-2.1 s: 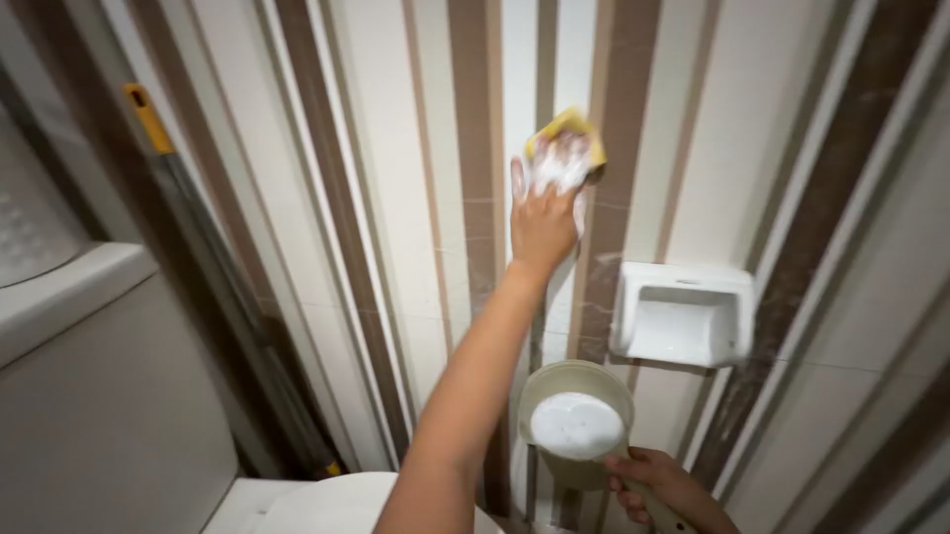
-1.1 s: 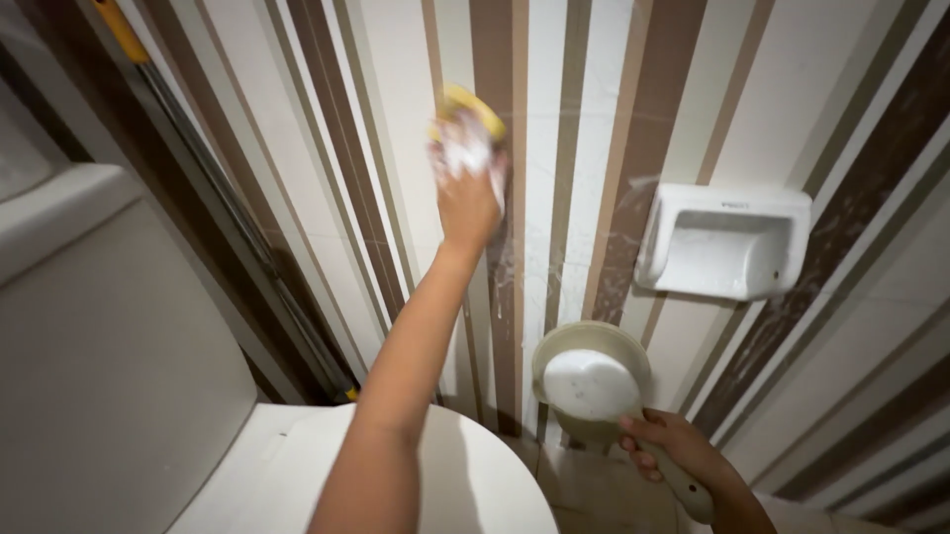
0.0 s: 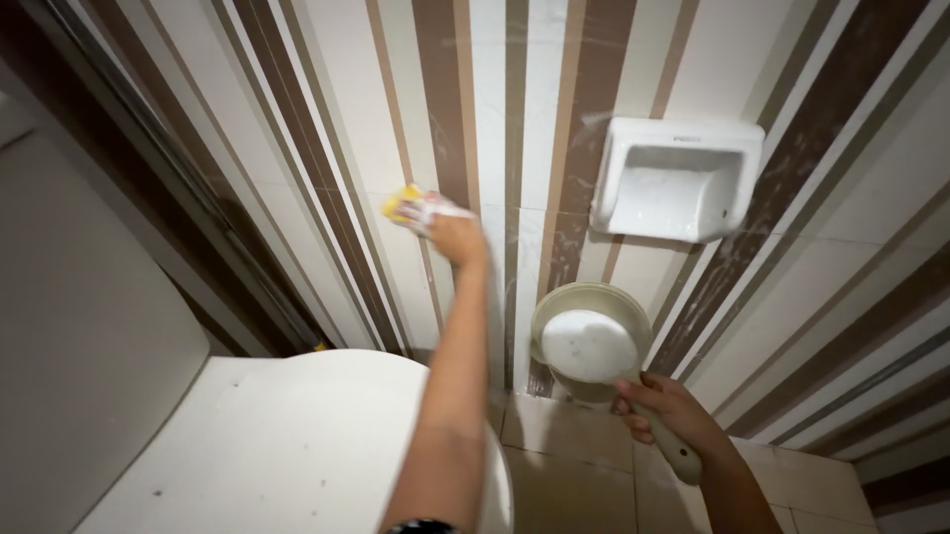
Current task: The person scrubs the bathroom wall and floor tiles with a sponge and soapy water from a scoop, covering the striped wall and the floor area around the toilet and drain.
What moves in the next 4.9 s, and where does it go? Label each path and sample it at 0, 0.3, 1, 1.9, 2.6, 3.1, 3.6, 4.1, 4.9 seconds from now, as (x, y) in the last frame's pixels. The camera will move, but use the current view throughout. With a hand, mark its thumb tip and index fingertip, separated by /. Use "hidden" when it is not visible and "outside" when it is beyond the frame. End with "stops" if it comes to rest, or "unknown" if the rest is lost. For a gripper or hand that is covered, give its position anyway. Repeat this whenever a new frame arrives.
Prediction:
yellow sponge: (407, 209) (472, 291) (482, 329) (552, 234) (607, 261) (482, 326) (444, 325) (471, 367) (507, 351)
gray-green plastic water scoop: (591, 338) (634, 372) (640, 418) (649, 417) (649, 422) (642, 428) (635, 445) (646, 470) (656, 458)
left hand: (450, 209)/(432, 197) (488, 275)/(471, 277) (495, 328)/(482, 328) (582, 261)/(571, 251) (639, 284)/(605, 270) (498, 317)/(492, 312) (473, 331)/(466, 329) (486, 381)/(479, 378) (543, 353)/(537, 353)
right hand: (620, 380)/(619, 392) (662, 413)/(657, 418) (669, 458)/(667, 460) (670, 458)/(666, 462) (673, 465)/(675, 472) (669, 469)/(669, 475) (664, 485)/(666, 486) (681, 521)/(687, 510) (681, 500)/(679, 501)

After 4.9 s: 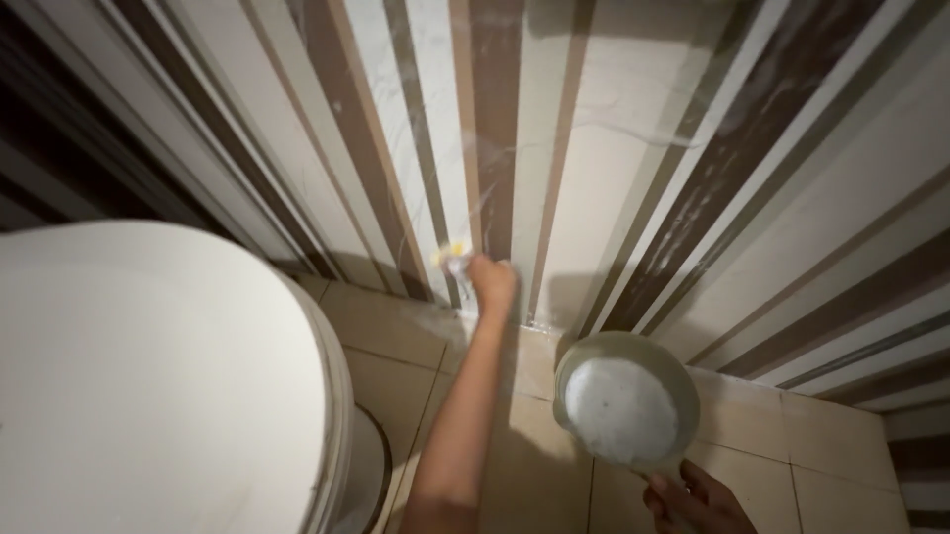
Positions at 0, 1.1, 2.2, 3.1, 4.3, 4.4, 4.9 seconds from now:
yellow sponge: (453, 257) (674, 161) (712, 345) (924, 100) outside outside (932, 369)
gray-green plastic water scoop: (626, 402) (712, 412) (733, 435) (797, 438) outside (945, 521) (918, 510)
left hand: (499, 262)/(493, 261) (637, 207)/(683, 172) (724, 355)/(711, 356) (851, 171)/(888, 134) outside outside (870, 391)/(903, 383)
right hand: (651, 462)/(649, 458) (751, 489)/(746, 502) (777, 514)/(774, 514) (849, 530)/(834, 524) outside outside outside

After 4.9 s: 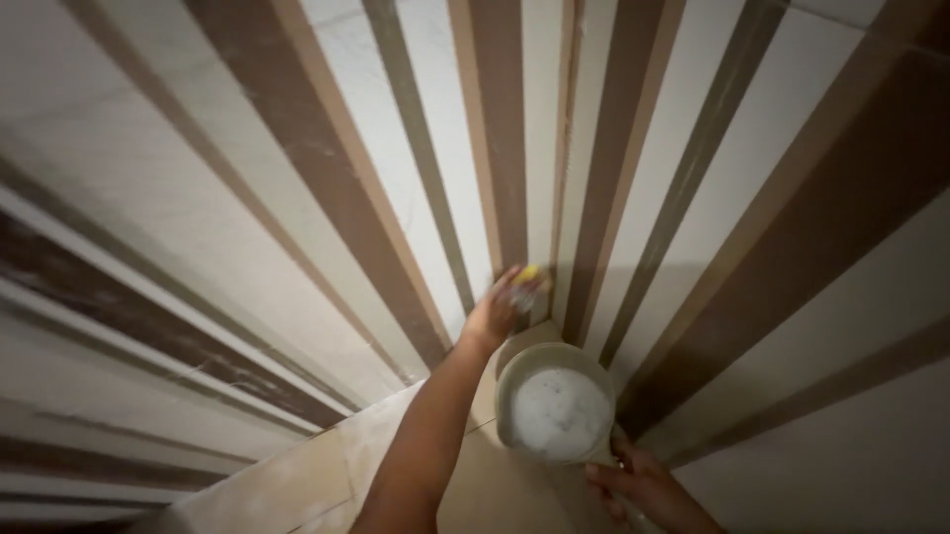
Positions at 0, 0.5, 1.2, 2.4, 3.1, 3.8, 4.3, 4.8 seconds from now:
yellow sponge: (528, 283) (472, 107) (479, 352) (462, 274) (452, 325) (428, 332) (283, 169) (398, 383)
gray-green plastic water scoop: (555, 403) (562, 396) (571, 407) (510, 410) (532, 419) (536, 422) (548, 417) (551, 430)
left hand: (508, 326)/(524, 303) (462, 140)/(470, 103) (458, 386)/(459, 380) (451, 298)/(444, 264) (431, 355)/(444, 332) (419, 373)/(427, 341) (272, 220)/(284, 163) (375, 411)/(405, 385)
right hand: (583, 463)/(593, 438) (588, 448)/(594, 443) (598, 463)/(605, 459) (541, 468)/(544, 459) (565, 475)/(561, 459) (559, 489)/(571, 477) (562, 476)/(573, 479) (567, 493)/(575, 485)

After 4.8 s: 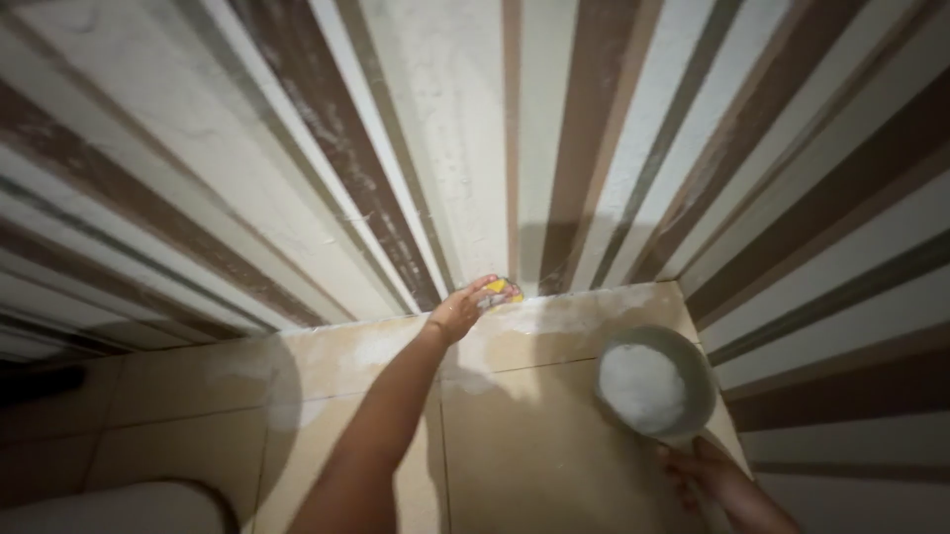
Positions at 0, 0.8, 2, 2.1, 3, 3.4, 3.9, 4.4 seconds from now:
yellow sponge: (499, 289) (438, 271) (227, 204) (257, 242) (335, 202) (402, 247) (561, 402) (638, 444)
gray-green plastic water scoop: (655, 384) (626, 387) (601, 384) (599, 382) (565, 387) (556, 386) (559, 391) (634, 465)
left hand: (471, 309)/(506, 294) (437, 304)/(457, 265) (292, 180)/(259, 186) (291, 213)/(283, 213) (321, 174)/(325, 169) (394, 247)/(410, 262) (559, 422)/(558, 388) (620, 465)/(615, 448)
right hand: (659, 448)/(663, 442) (642, 449)/(655, 411) (606, 427)/(627, 406) (603, 426)/(626, 406) (591, 454)/(610, 432) (596, 451)/(617, 437) (580, 453)/(588, 492) (653, 533)/outside

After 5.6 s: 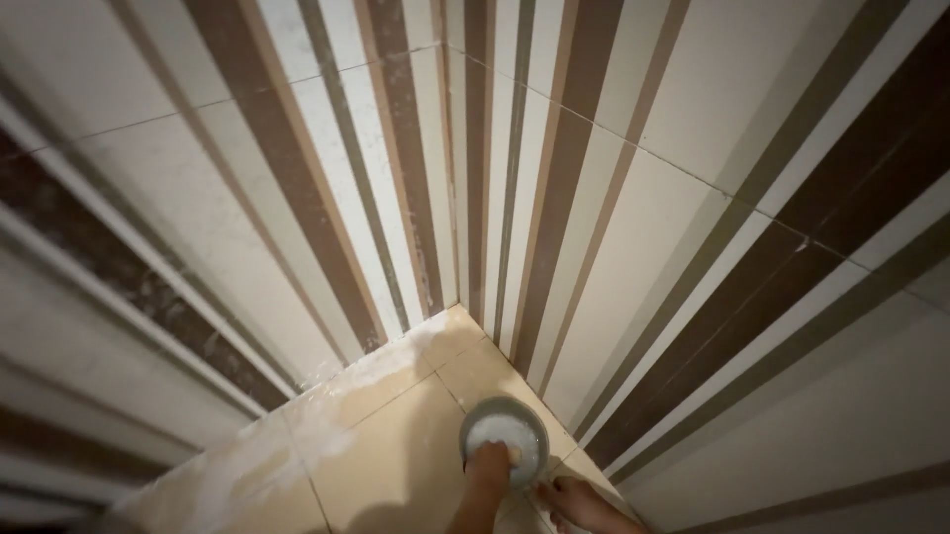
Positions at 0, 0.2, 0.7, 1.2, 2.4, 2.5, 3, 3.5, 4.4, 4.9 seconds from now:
yellow sponge: (509, 454) (521, 435) (518, 286) (515, 106) (467, 149) (468, 222) (475, 128) (498, 116) (506, 148) (548, 212)
left hand: (503, 458)/(499, 443) (514, 449)/(508, 437) (525, 296)/(503, 267) (534, 144)/(501, 107) (490, 189)/(476, 160) (483, 238)/(467, 215) (499, 157)/(490, 118) (527, 153)/(495, 104) (522, 198)/(532, 168) (547, 252)/(557, 218)
right hand: (534, 486)/(551, 509) (543, 493)/(548, 471) (567, 401)/(578, 403) (581, 339)/(581, 307) (513, 184)/(497, 138) (514, 230)/(501, 195) (545, 194)/(552, 112) (598, 294)/(575, 237) (650, 234)/(599, 171) (550, 186)/(539, 121)

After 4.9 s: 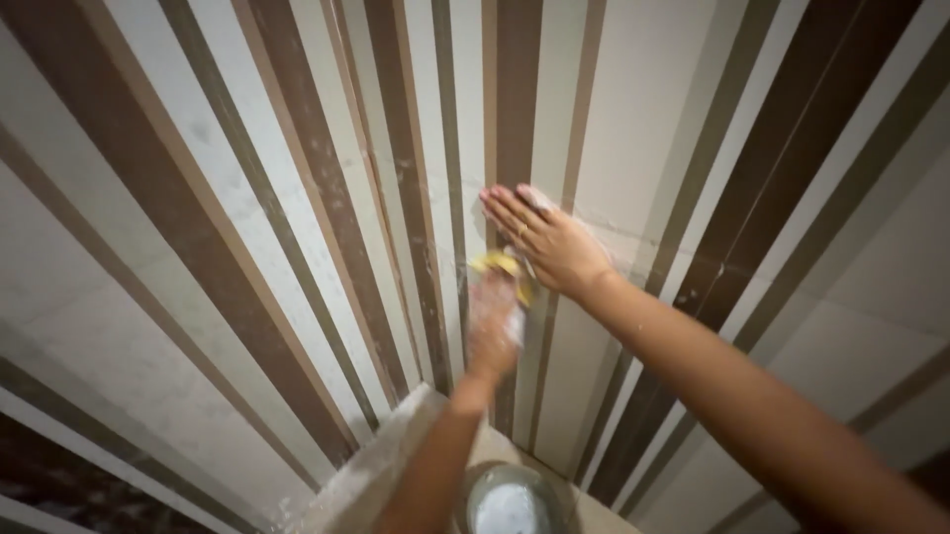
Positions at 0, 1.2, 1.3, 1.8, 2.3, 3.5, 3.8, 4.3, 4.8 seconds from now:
yellow sponge: (502, 274) (445, 265) (412, 264) (450, 290) (475, 366) (521, 497) (535, 515) (659, 348) (539, 405)
gray-green plastic water scoop: (514, 503) (514, 503) (514, 503) (514, 503) (514, 503) (510, 508) (527, 519) (629, 521) outside
left hand: (510, 309)/(510, 277) (469, 296)/(447, 268) (442, 272)/(418, 253) (473, 310)/(449, 286) (490, 374)/(472, 355) (517, 525)/(519, 494) (535, 531)/(528, 510) (666, 375)/(652, 346) (577, 420)/(565, 404)
right hand: (504, 255)/(482, 204) (506, 270)/(481, 223) (502, 272)/(478, 225) (513, 266)/(474, 236) (533, 351)/(508, 316) (559, 503)/(570, 492) outside (677, 514)/outside outside

